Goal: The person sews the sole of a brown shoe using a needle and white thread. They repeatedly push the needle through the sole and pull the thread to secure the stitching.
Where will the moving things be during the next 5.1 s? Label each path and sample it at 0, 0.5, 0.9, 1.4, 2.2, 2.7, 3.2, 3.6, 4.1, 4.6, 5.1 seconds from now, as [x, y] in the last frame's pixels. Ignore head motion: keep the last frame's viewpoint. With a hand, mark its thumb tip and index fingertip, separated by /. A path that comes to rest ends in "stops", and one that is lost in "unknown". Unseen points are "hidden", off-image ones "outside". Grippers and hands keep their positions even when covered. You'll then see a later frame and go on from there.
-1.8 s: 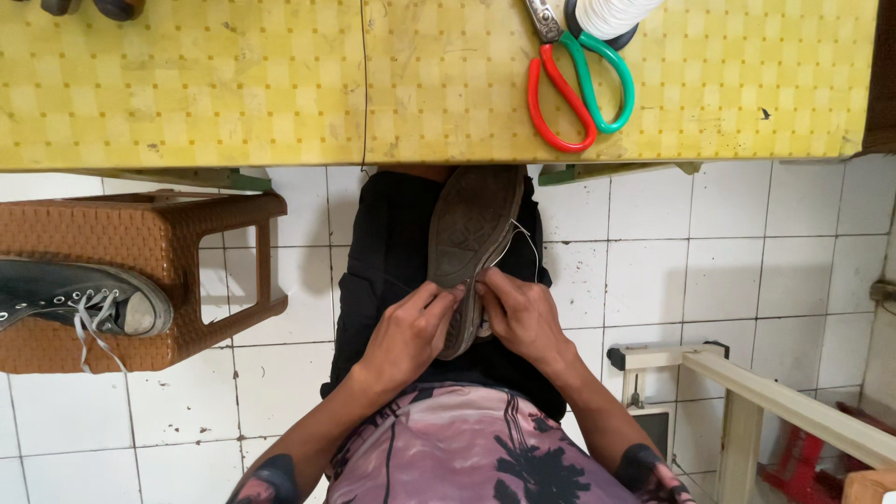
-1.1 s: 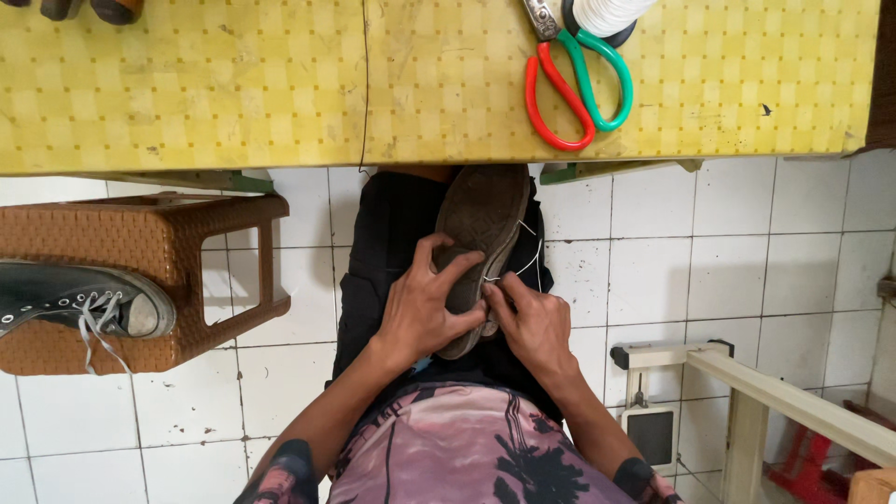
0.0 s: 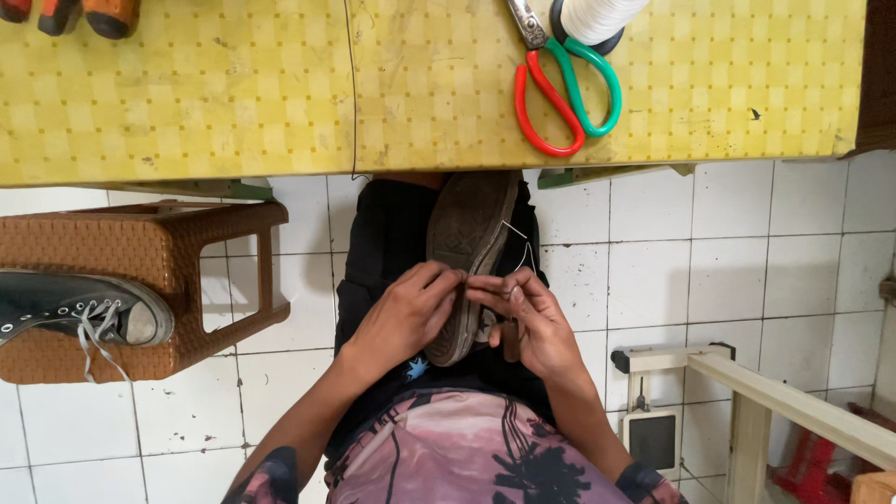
white thread: [524, 258] [505, 278] [507, 277] [539, 261] [491, 283] [480, 288] [528, 297] [530, 298] [529, 295] [529, 295] [484, 284]
sewing needle with wooden handle: [510, 333] [515, 329] [553, 309] [598, 285] [509, 304] hidden hidden hidden hidden hidden hidden
left hand: [453, 291]/[464, 281] [457, 287]/[454, 280] [461, 286]/[457, 277] [457, 284]/[445, 278] [459, 284]/[435, 293] [416, 251]/[390, 271] [389, 264]/[405, 305] [458, 289]/[458, 282] [457, 291]/[453, 291] [460, 287]/[452, 292] [422, 265]/[420, 292]
right hand: [514, 288]/[506, 295] [507, 285]/[497, 289] [495, 317]/[492, 303] [584, 281]/[602, 241] [480, 296]/[501, 270] [457, 301]/[498, 322] [457, 308]/[465, 301] [444, 347]/[482, 293] [441, 355]/[472, 312] [441, 356]/[476, 306] [480, 322]/[489, 281]

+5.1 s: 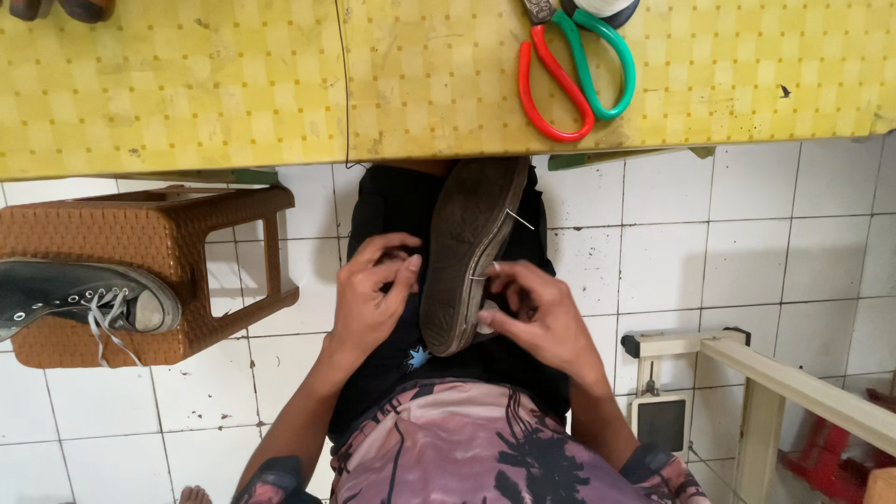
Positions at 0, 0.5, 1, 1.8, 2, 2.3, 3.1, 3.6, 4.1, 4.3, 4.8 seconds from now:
white thread: [483, 277] [507, 278] [500, 274] [492, 275] [476, 278] [474, 276] [471, 279] [488, 279] [476, 287] [479, 286] [484, 285]
sewing needle with wooden handle: hidden hidden [494, 297] [500, 297] [496, 294] [491, 292] [487, 291] [503, 286] [483, 288] [476, 286] hidden
left hand: [418, 259]/[416, 286] [398, 271]/[363, 247] [474, 318]/[455, 288] [471, 314]/[460, 292] [472, 314]/[460, 296] [469, 317]/[458, 298] [467, 317]/[455, 297] [464, 314]/[474, 299] [447, 297]/[449, 301] [448, 290]/[449, 295] [456, 298]/[465, 289]
right hand: [478, 316]/[489, 274] [555, 261]/[553, 233] [484, 297]/[471, 289] [485, 293]/[473, 290] [483, 290]/[477, 293] [478, 295]/[458, 257] [467, 288]/[457, 271] [492, 292]/[482, 262] [495, 294]/[491, 291] [493, 294]/[479, 288] [480, 290]/[484, 292]

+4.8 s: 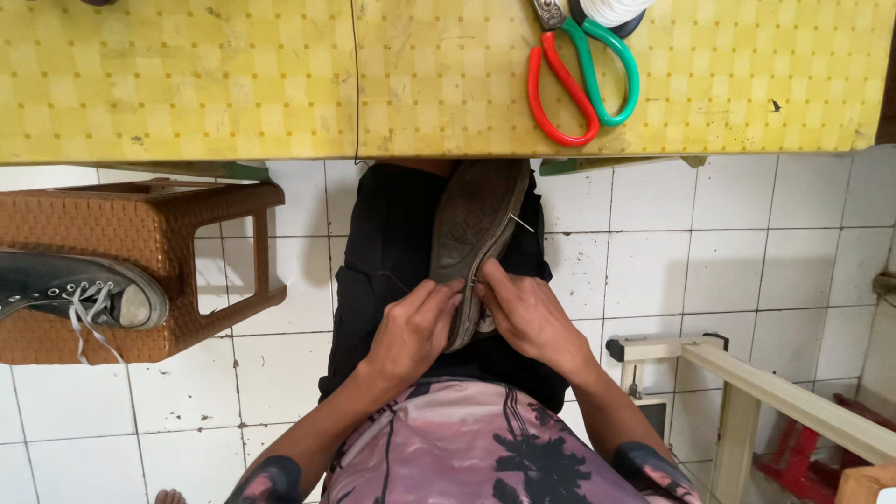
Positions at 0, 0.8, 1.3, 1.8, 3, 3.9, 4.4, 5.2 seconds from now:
white thread: [484, 284] [492, 282] [506, 285] [480, 280] [486, 281] [510, 286] [484, 285] [531, 292]
sewing needle with wooden handle: hidden hidden [536, 291] [506, 328] hidden hidden hidden hidden
left hand: [458, 296]/[466, 288] [481, 314]/[493, 267] [479, 319]/[487, 261] [457, 293]/[466, 282] [447, 279]/[464, 265] [432, 286]/[441, 276] [435, 291]/[447, 303] [403, 265]/[406, 278]
right hand: [481, 289]/[484, 291] [487, 290]/[506, 307] [534, 287]/[533, 279] [498, 282]/[489, 292] [489, 282]/[488, 288] [596, 274]/[595, 252] [459, 301]/[495, 298] [457, 320]/[460, 280]

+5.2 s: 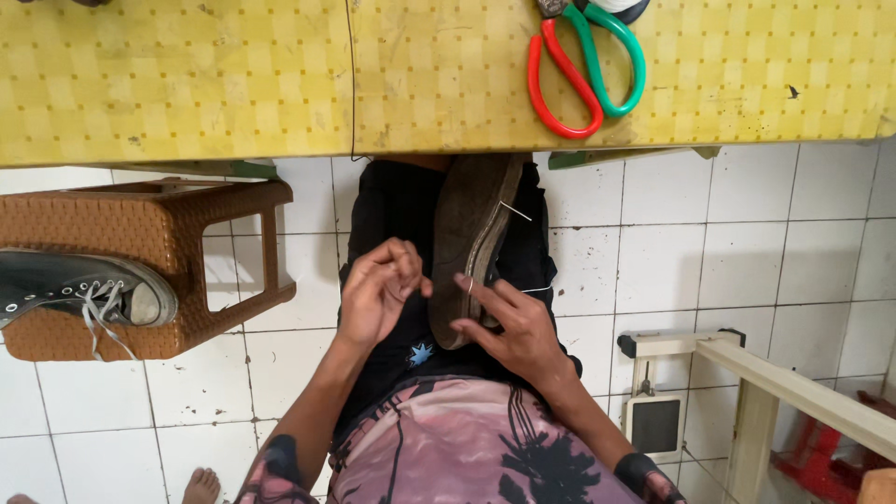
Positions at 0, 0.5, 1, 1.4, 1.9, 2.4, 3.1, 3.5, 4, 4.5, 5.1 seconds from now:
white thread: [532, 290] [533, 290] [534, 287] [534, 286] [535, 286] [509, 265] [512, 274] [512, 274] [495, 273] [481, 282] [474, 282]
left hand: [400, 263]/[404, 276] [458, 288]/[463, 275] [459, 283]/[457, 280] [461, 281]/[459, 283] [461, 281]/[457, 281] [429, 267]/[411, 267] [475, 319]/[459, 295] stops
right hand: [456, 319]/[458, 278] [443, 353]/[477, 289] [438, 347]/[483, 312] [441, 348]/[483, 303] [443, 348]/[481, 294] [560, 256]/[572, 257] [486, 296]/[474, 289] [491, 296]/[477, 293] [488, 289]/[480, 285] [484, 286]/[483, 289] [477, 287]/[454, 268]

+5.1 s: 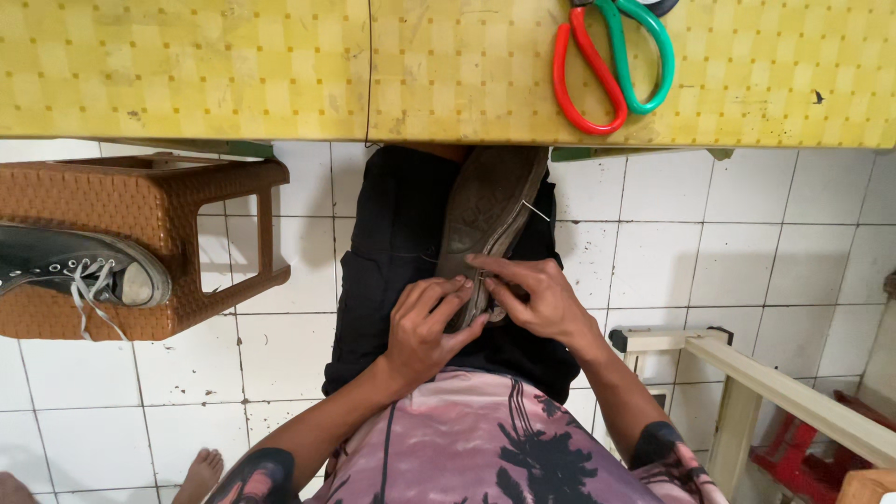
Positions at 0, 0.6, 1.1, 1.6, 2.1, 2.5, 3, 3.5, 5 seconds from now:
white thread: [483, 274] [484, 271] [490, 273] hidden hidden hidden [507, 273] [532, 278] [532, 283]
sewing needle with wooden handle: [505, 287] [504, 284] [503, 281] [490, 281] hidden hidden hidden [565, 283] hidden
left hand: [484, 311]/[471, 290] [484, 309]/[471, 288] [464, 274]/[472, 265] [467, 289]/[468, 291] [472, 291]/[477, 287] [476, 295]/[476, 282] [490, 301]/[505, 259] [494, 303]/[510, 258] [473, 277]/[476, 268]
right hand: [486, 280]/[464, 259] [482, 277]/[467, 262] [491, 282]/[490, 256] [506, 286]/[498, 284] [495, 281]/[497, 286] [491, 280]/[492, 287] [499, 282]/[516, 296] [554, 289]/[566, 294] [537, 315]/[530, 253]

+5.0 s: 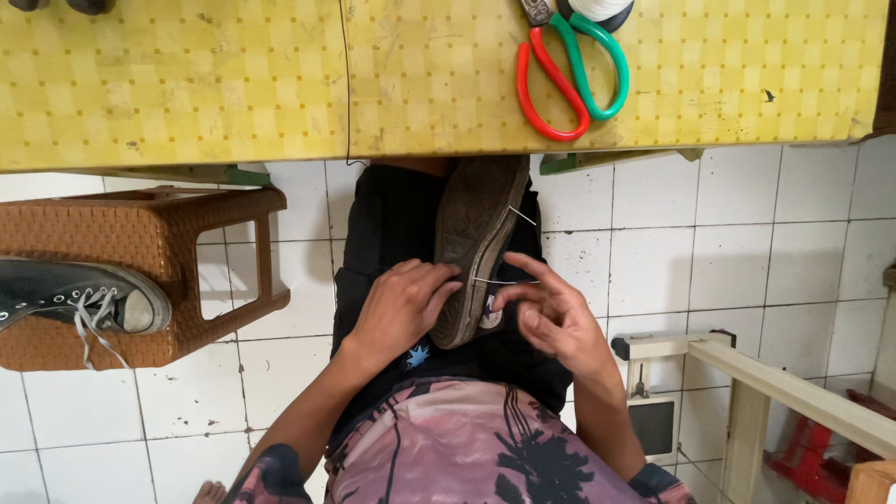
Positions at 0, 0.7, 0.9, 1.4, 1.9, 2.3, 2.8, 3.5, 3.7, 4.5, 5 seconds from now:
white thread: [505, 281] [481, 290] [525, 285] [507, 286] [480, 280] [478, 291] [530, 289] [534, 289] [533, 287] [480, 281] [510, 279]
left hand: [458, 284]/[460, 274] [455, 283]/[451, 271] [452, 283]/[448, 270] [451, 285]/[443, 280] [451, 277]/[427, 285] [365, 221]/[351, 244] [419, 267]/[441, 282] [455, 282]/[456, 283] [456, 283]/[456, 285] [455, 279]/[444, 285] [388, 260]/[375, 266]
right hand: [518, 315]/[510, 257] [498, 305]/[500, 316] [579, 312]/[592, 309] [616, 295]/[617, 271] [450, 299]/[494, 280] [452, 297]/[493, 315] [449, 335]/[466, 272] [440, 340]/[476, 308] [440, 340]/[479, 305] [487, 325]/[492, 282] [552, 258]/[553, 245]

